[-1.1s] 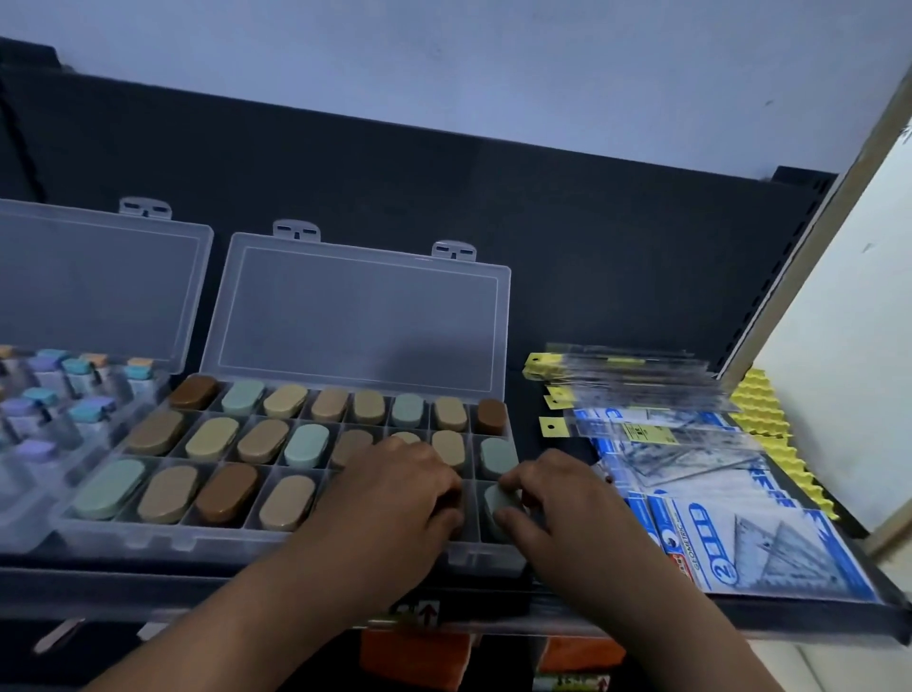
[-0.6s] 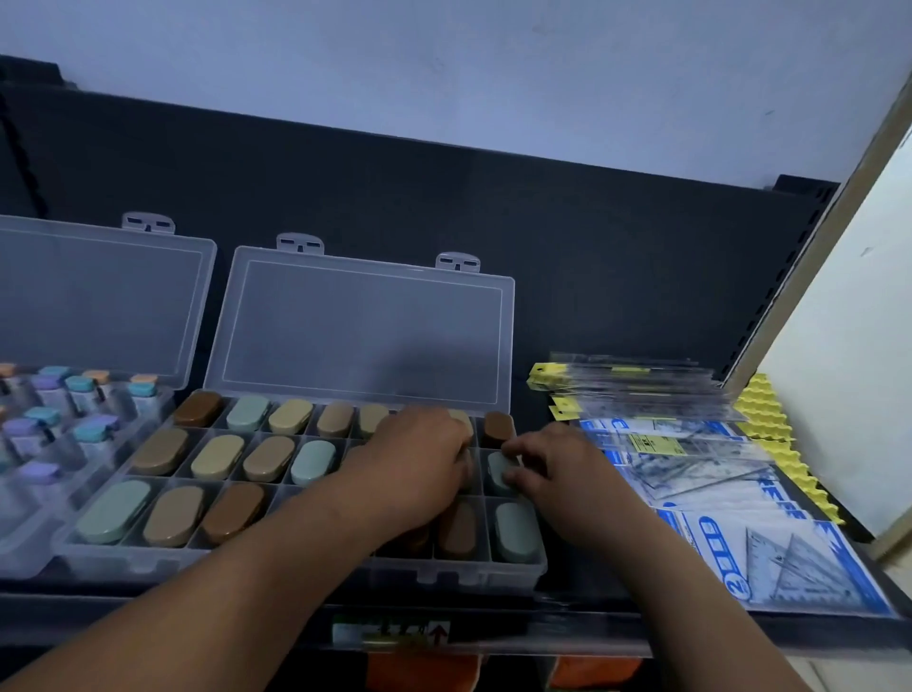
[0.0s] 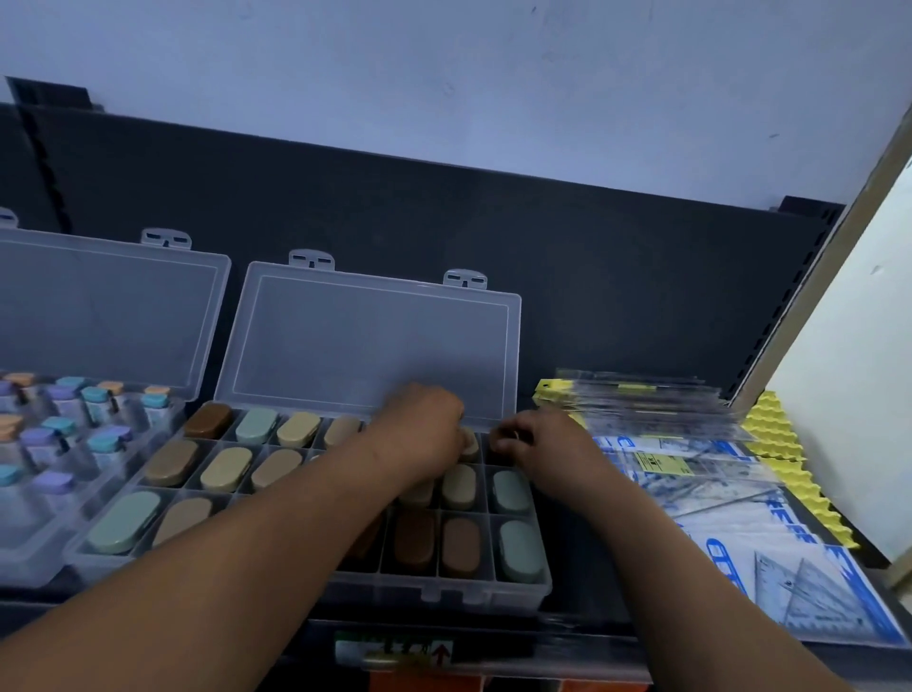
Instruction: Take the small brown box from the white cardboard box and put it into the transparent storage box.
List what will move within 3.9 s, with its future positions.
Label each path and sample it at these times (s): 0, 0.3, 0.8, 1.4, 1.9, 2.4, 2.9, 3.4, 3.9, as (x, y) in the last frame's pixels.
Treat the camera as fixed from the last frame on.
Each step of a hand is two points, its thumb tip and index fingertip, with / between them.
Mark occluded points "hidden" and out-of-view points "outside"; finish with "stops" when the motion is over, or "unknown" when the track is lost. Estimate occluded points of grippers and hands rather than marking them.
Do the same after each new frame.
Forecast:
left hand: (466, 426)/(452, 422) (464, 429)/(466, 417) (280, 411)/(300, 376) (167, 476)/(203, 422) (122, 512)/(170, 462) (162, 505)/(224, 469) (182, 478)/(210, 471) (157, 460)/(178, 422) (44, 485)/(66, 403)
right hand: (492, 442)/(489, 437) (495, 445)/(493, 430) (411, 469)/(405, 427) (315, 503)/(322, 470) (220, 513)/(231, 518) (282, 502)/(260, 478) (294, 445)/(276, 419) (307, 425)/(308, 421) (130, 446)/(148, 404)

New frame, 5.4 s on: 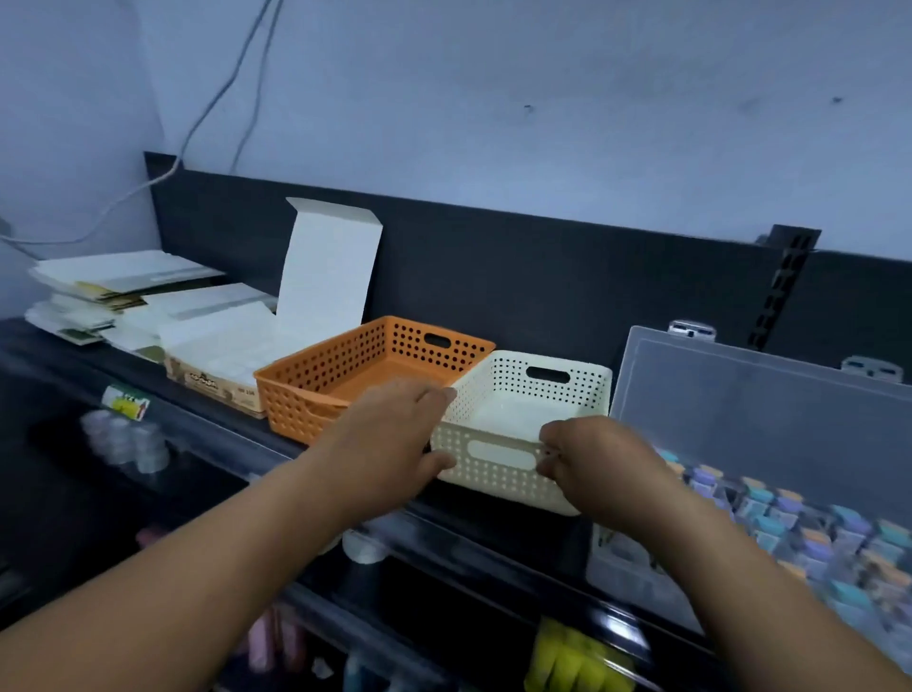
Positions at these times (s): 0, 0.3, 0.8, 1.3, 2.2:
white perforated plastic basket: (519, 425) (530, 384) (373, 318) (357, 362) (347, 362)
left hand: (465, 451)/(464, 375) (480, 402)/(480, 398) (316, 321)/(300, 330) (316, 369)/(315, 373) (318, 386)/(342, 375)
right hand: (536, 455)/(562, 464) (550, 404)/(581, 412) (378, 360)/(399, 369) (357, 391)/(378, 406) (354, 390)/(397, 374)

